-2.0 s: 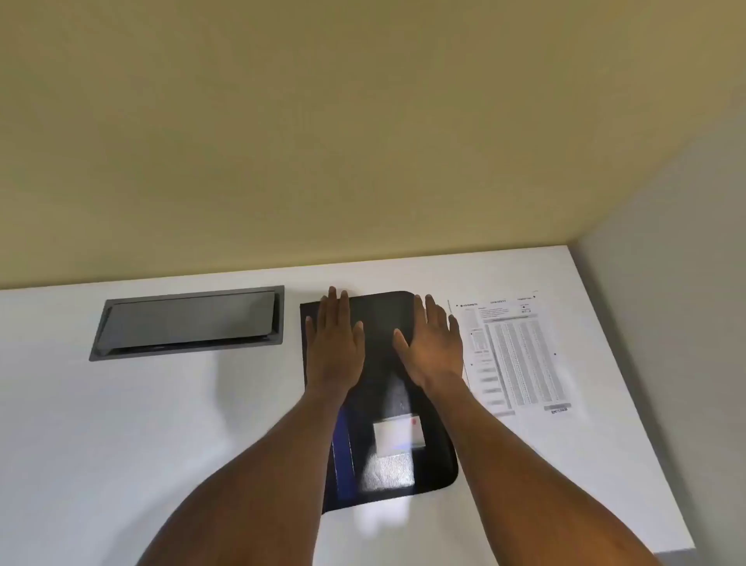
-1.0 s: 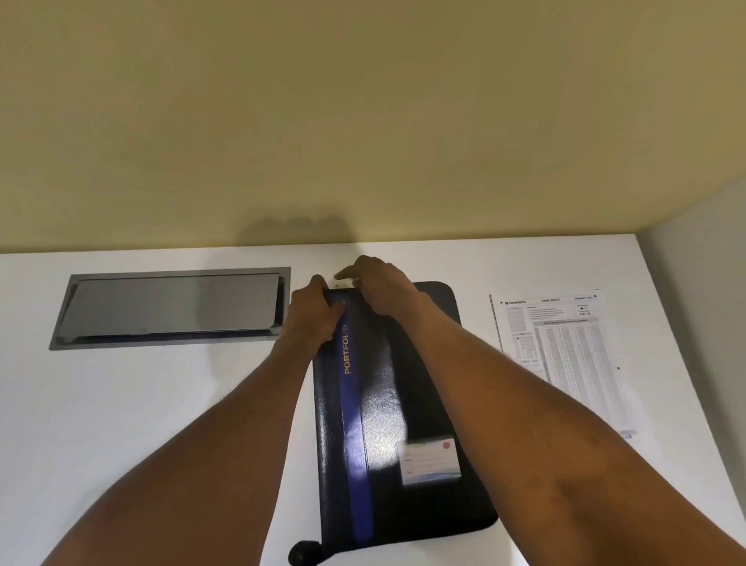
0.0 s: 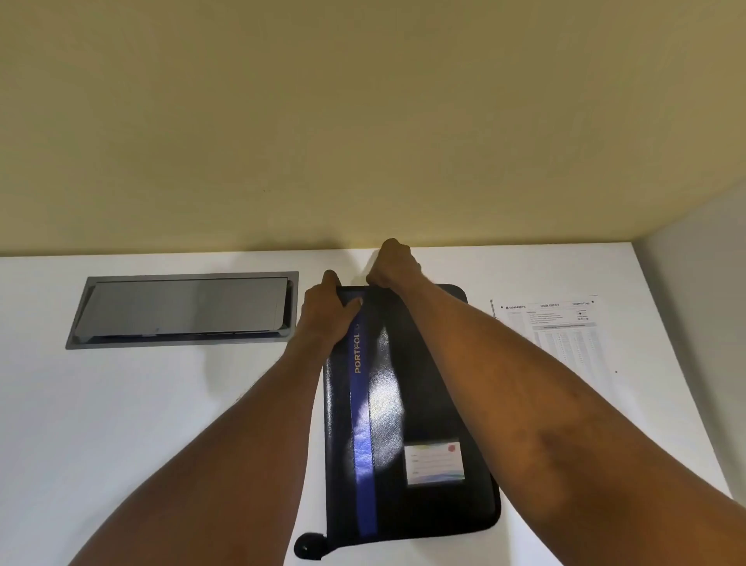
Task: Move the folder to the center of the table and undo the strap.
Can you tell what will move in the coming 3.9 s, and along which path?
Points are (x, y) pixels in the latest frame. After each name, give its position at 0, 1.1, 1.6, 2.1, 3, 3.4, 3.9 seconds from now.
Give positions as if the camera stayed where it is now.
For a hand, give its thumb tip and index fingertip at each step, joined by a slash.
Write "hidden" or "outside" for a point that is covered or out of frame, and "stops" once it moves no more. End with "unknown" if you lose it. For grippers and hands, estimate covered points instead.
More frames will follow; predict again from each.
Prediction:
left hand: (359, 298)/(340, 292) (370, 307)/(351, 297) (461, 439)/(452, 365) (435, 535)/(450, 459) (437, 525)/(445, 454) (438, 527)/(440, 459) (441, 530)/(441, 459)
right hand: (377, 279)/(382, 266) (493, 344)/(487, 340) (490, 339)/(481, 350) (493, 340)/(478, 348) (501, 436)/(499, 458) (511, 511)/(495, 496) (436, 563)/(431, 560)

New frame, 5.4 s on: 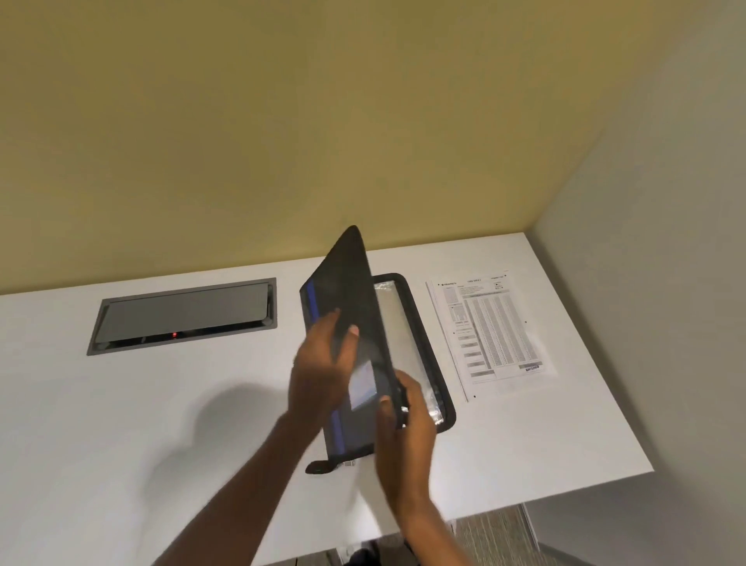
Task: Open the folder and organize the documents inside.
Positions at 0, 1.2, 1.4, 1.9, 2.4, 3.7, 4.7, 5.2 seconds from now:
black zippered portfolio folder: (367, 362) (312, 382) (312, 382) (308, 382) (308, 372) stops
stack of printed paper sheets: (490, 334) (490, 334) (490, 334) (490, 334) (490, 334) (488, 331) (525, 292) (531, 291)
left hand: (354, 329)/(339, 311) (205, 407)/(185, 389) (212, 425)/(189, 395) (288, 375)/(268, 345) (454, 352)/(433, 326) (461, 331)/(463, 321) (504, 277)/(489, 265) (510, 285)/(497, 265)
right hand: (384, 396)/(382, 374) (405, 446)/(385, 396) (403, 445)/(385, 399) (404, 395)/(409, 381) (492, 324)/(508, 317) (517, 330)/(528, 320) (546, 290)/(547, 285) (544, 296)/(551, 285)

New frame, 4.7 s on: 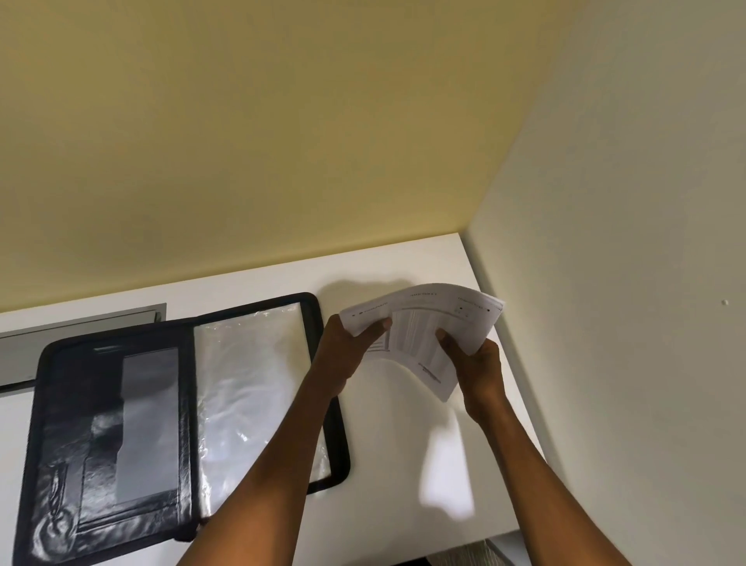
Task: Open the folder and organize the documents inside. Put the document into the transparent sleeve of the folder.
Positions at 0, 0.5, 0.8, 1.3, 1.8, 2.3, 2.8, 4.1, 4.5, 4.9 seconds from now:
black zippered portfolio folder: (186, 422) (186, 422) (186, 422) (186, 422) (186, 422) (186, 422) (186, 422) (192, 442) (187, 442) (183, 442)
stack of printed paper sheets: (417, 333) (425, 332) (423, 333) (395, 337) (274, 336) (270, 324) (288, 304) (254, 263) (219, 267) (208, 265)
left hand: (387, 320)/(379, 300) (395, 328)/(383, 303) (394, 334)/(383, 311) (355, 337)/(358, 326) (231, 351)/(241, 344) (204, 331)/(207, 312) (210, 327)/(211, 308) (224, 349)/(230, 349) (224, 356)/(227, 357) (221, 356)/(225, 353)
right hand: (440, 332)/(440, 327) (438, 338)/(446, 326) (438, 344)/(443, 333) (414, 340)/(416, 331) (307, 338)/(305, 335) (296, 310)/(295, 320) (311, 308)/(309, 299) (280, 272)/(283, 269) (243, 264)/(249, 256) (235, 262)/(241, 256)

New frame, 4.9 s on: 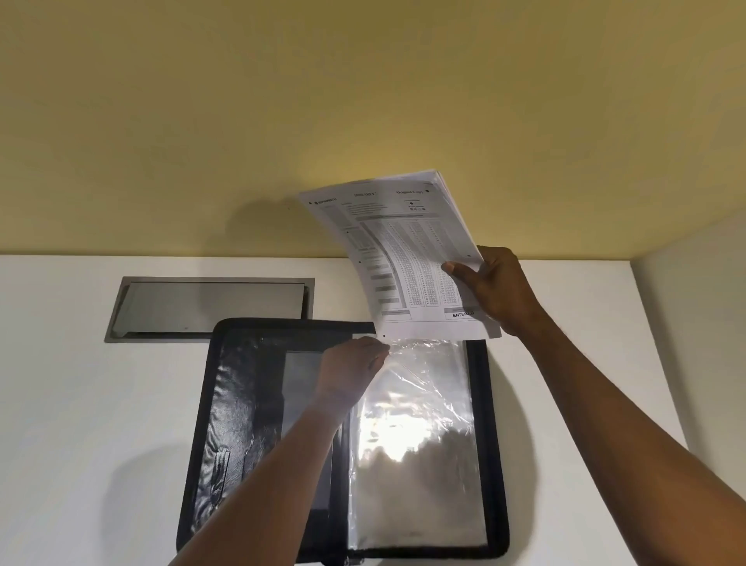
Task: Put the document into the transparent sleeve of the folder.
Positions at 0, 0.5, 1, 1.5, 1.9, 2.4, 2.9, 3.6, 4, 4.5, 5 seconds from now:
stack of printed paper sheets: (408, 259) (390, 278) (384, 279) (380, 283) (380, 286) (384, 290) (390, 295) (395, 299) (395, 299) (395, 299) (399, 306)
left hand: (383, 351)/(384, 349) (393, 352)/(395, 344) (422, 349)/(423, 351) (455, 341)/(455, 348) (452, 377)/(455, 372) (447, 365)/(457, 364) (455, 355)/(456, 366) (464, 363)/(460, 371) (464, 355)/(461, 363) (456, 351)/(459, 360) (448, 361)/(463, 357)
right hand: (447, 264)/(445, 256) (427, 279)/(425, 271) (421, 281)/(418, 281) (415, 288)/(413, 284) (414, 287)/(419, 290) (416, 293)/(418, 296) (422, 296)/(424, 293) (424, 299)/(428, 301) (424, 301)/(430, 304) (423, 298)/(430, 304) (443, 310)/(443, 315)

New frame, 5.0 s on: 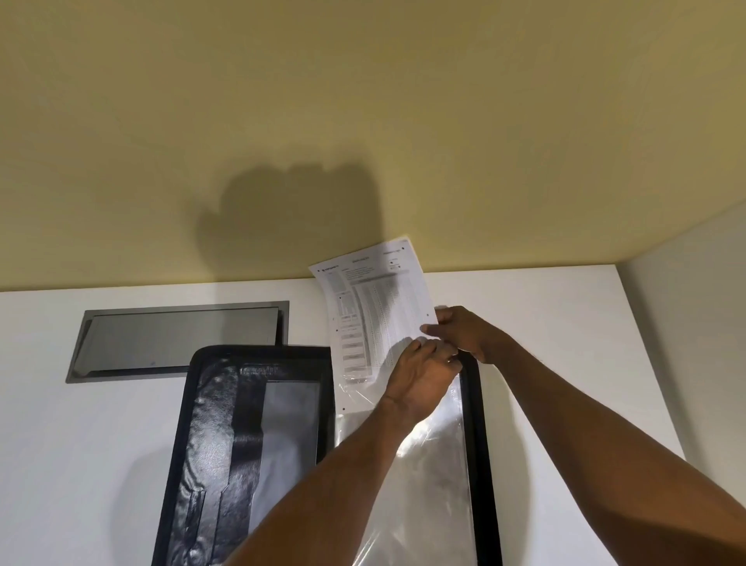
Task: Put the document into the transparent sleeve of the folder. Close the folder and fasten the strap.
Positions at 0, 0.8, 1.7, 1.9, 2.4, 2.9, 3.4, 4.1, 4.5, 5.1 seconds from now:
black zippered portfolio folder: (325, 464) (323, 464) (325, 463) (325, 464) (327, 468) (328, 469) (326, 476) (325, 484) (344, 484) (373, 532)
stack of printed paper sheets: (378, 327) (390, 380) (398, 413) (401, 440) (405, 468) (413, 483) stops
left hand: (431, 383)/(446, 378) (430, 385)/(445, 378) (438, 393)/(449, 388) (440, 392)/(449, 388) (444, 363)/(446, 362) (420, 358)/(422, 345) (351, 383)/(357, 365) (204, 434)/(184, 426) (195, 428)/(179, 432) (257, 406)/(254, 436)
right hand: (423, 330)/(423, 335) (444, 349)/(447, 347) (434, 324)/(429, 330) (420, 326)/(429, 354) (449, 353)/(442, 365) (450, 376)/(445, 378) (463, 384)/(465, 380) (432, 502)/(446, 457) (449, 483)/(459, 437) (381, 523)/(399, 452)

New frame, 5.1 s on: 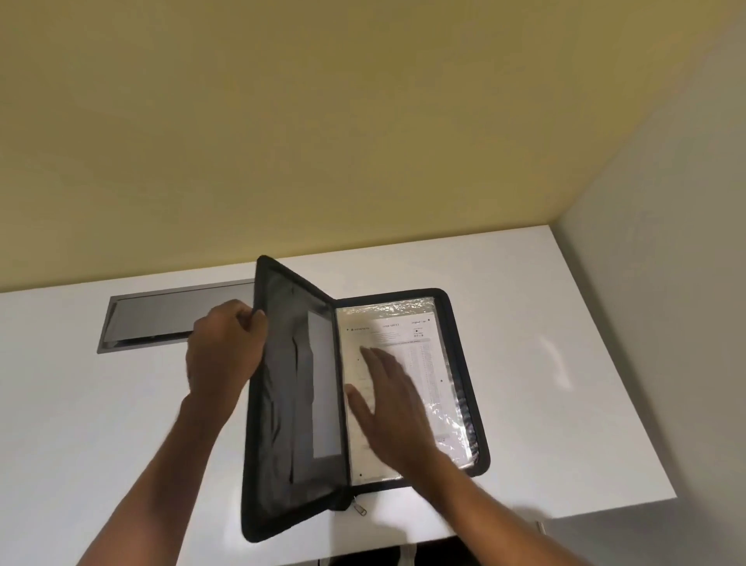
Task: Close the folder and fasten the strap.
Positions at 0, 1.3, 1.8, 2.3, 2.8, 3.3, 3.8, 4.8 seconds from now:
black zippered portfolio folder: (345, 397) (409, 385) (407, 383) (407, 385) (407, 385) (406, 386) (409, 388) (404, 383)
left hand: (254, 313)/(253, 333) (407, 430)/(396, 390) (359, 491)/(356, 475) (350, 518)/(354, 515) (355, 522)/(354, 524) (348, 526)/(348, 521) (440, 501)/(435, 437) (458, 477)/(459, 424)
right hand: (348, 382)/(363, 344) (438, 417)/(459, 385) (382, 494)/(385, 500) (353, 536)/(363, 538) (378, 505)/(379, 518) (449, 500)/(453, 511) (489, 483)/(489, 490) (498, 430)/(501, 423)

